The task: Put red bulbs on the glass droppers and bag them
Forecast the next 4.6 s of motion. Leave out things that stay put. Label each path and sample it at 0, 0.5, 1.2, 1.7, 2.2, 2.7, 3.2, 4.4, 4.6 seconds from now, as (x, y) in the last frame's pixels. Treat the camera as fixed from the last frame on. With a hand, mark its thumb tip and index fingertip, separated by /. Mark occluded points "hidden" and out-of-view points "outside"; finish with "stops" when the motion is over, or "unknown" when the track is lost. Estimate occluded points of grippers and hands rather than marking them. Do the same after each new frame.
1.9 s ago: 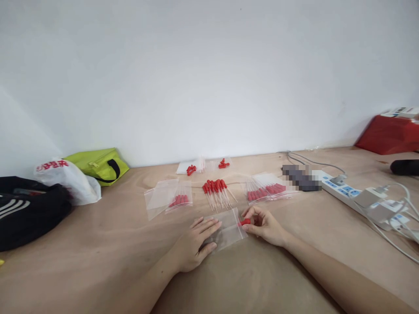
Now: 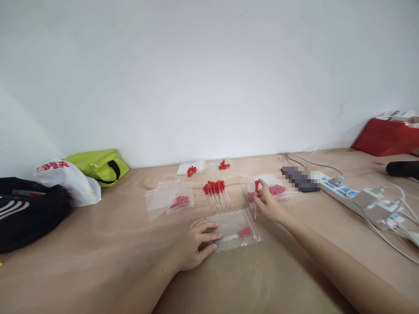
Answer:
red-bulb glass dropper: (256, 197) (254, 208) (240, 231) hidden hidden hidden hidden hidden hidden
red-bulb glass dropper: hidden hidden hidden (226, 192) (241, 196) (261, 202) (242, 220) (229, 224) (229, 224)
left hand: (215, 247)/(223, 239) (215, 247)/(223, 233) (214, 246)/(223, 233) (215, 246)/(222, 233) (215, 247)/(222, 233) (215, 246)/(221, 233) (215, 245)/(221, 227) (216, 247)/(222, 232) (216, 247)/(222, 232)
right hand: (254, 196)/(256, 181) (256, 205)/(262, 198) (245, 224)/(262, 235) (238, 196)/(238, 195) unknown

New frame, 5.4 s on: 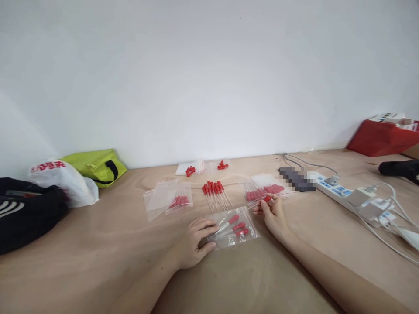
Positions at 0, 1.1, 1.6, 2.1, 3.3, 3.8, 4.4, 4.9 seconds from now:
red-bulb glass dropper: (259, 204) (234, 220) hidden hidden hidden hidden hidden hidden
red-bulb glass dropper: hidden hidden (223, 193) hidden (258, 205) (240, 216) (229, 218) hidden
right hand: (262, 200)/(266, 197) (241, 213)/(241, 218) (234, 194)/(233, 191) unknown

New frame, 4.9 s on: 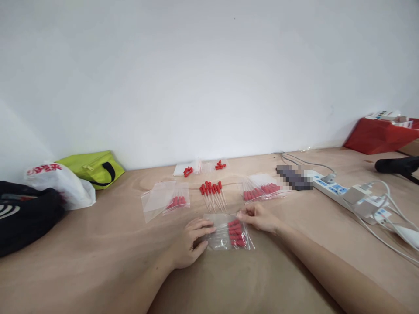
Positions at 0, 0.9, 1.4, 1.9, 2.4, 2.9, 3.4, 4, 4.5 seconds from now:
clear zip bag: (228, 232) (212, 223) (183, 197) stops
clear zip bag: (159, 196) (159, 196) (159, 196) (158, 197) (228, 231) stops
left hand: (205, 242)/(219, 232) (212, 219)/(211, 217) (181, 193)/(178, 191) (159, 199)/(161, 203) (209, 236)/(217, 224) (212, 241)/(219, 228) stops
right hand: (239, 217)/(241, 221) (230, 224)/(232, 226) (234, 220)/(237, 218) (232, 222)/(235, 221) (235, 214)/(236, 219) (235, 231)/(239, 224) (240, 223)/(234, 214) (203, 202)/(202, 189) (228, 197)/(223, 192)

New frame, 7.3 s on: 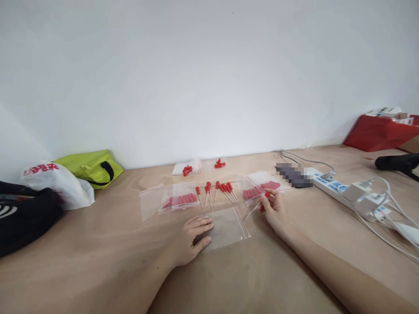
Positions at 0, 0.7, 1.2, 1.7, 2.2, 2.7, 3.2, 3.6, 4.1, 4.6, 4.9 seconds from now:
red-bulb glass dropper: (259, 203) (237, 218) (228, 228) (225, 236) stops
red-bulb glass dropper: (232, 194) (232, 194) (232, 194) (232, 194) (227, 190) (254, 205) (236, 221) (227, 229) stops
red-bulb glass dropper: hidden hidden hidden hidden hidden (235, 194) (235, 194) (235, 194) (231, 190) (248, 197) (256, 207)
left hand: (210, 240)/(216, 227) (209, 239)/(216, 225) (211, 241)/(218, 227) (210, 242)/(217, 232) (207, 248)/(218, 233) stops
right hand: (262, 195)/(264, 192) (245, 214)/(247, 213) (236, 230)/(240, 227) (243, 210)/(240, 213) (227, 195)/(224, 189) (251, 198)/(257, 185) (240, 222)/(240, 218) (238, 217)/(243, 228) (228, 193)/(227, 192) (246, 195)/(249, 178) (255, 200)/(261, 189)

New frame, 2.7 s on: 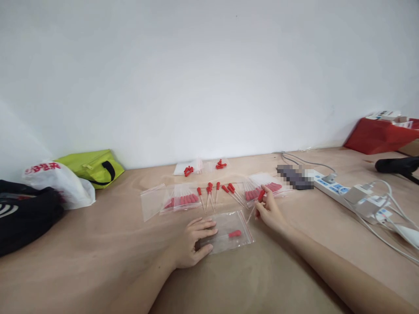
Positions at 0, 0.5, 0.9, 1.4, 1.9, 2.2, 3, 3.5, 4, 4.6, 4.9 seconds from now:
red-bulb glass dropper: (256, 206) (238, 221) (229, 230) (227, 231) (227, 231) (227, 231) hidden hidden hidden hidden hidden
red-bulb glass dropper: (236, 194) (236, 194) (236, 194) (233, 191) (251, 198) (259, 208) (236, 220) (227, 227) stops
red-bulb glass dropper: (234, 196) (234, 196) (234, 196) (234, 196) (234, 196) (234, 196) (234, 196) (234, 196) (231, 189) (261, 192) (258, 202)
left hand: (211, 248)/(220, 232) (210, 248)/(219, 226) (211, 248)/(221, 232) (212, 249)/(221, 235) (211, 249)/(221, 234) (211, 249)/(221, 235) (210, 248)/(218, 222) (211, 248)/(220, 231) stops
right hand: (253, 199)/(259, 186) (242, 223)/(242, 218) (240, 218)/(245, 228) (229, 194)/(228, 193) (248, 196)/(251, 178) (257, 201)/(263, 190) (239, 220)/(243, 217) (239, 216)/(241, 226) (230, 192)/(229, 189) (262, 185)/(260, 185) (260, 195)/(266, 191)

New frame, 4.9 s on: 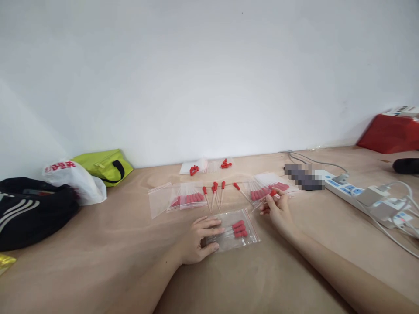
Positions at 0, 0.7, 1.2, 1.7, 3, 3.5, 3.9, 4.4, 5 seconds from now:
clear zip bag: (235, 229) (233, 229) (231, 229) (235, 229) (234, 228) (232, 228) (234, 228) (243, 204) (244, 193)
red-bulb glass dropper: (264, 201) (240, 219) (231, 225) hidden hidden hidden hidden hidden hidden
red-bulb glass dropper: (242, 193) (242, 193) (242, 193) (238, 189) (242, 217) (231, 222) hidden hidden hidden
left hand: (216, 248)/(226, 231) (216, 246)/(224, 221) (217, 247)/(226, 225) (217, 247)/(226, 231) (217, 246)/(227, 226) (217, 246)/(226, 224) (217, 246)/(226, 226) (187, 210)/(188, 202) (161, 202)/(164, 201)
right hand: (266, 194)/(272, 191) (243, 217)/(250, 212) (240, 213)/(243, 215) (240, 190)/(238, 183) (252, 208)/(254, 205) (242, 215)/(239, 219) (241, 209)/(244, 208) (253, 190)/(258, 196) (248, 196)/(257, 193)

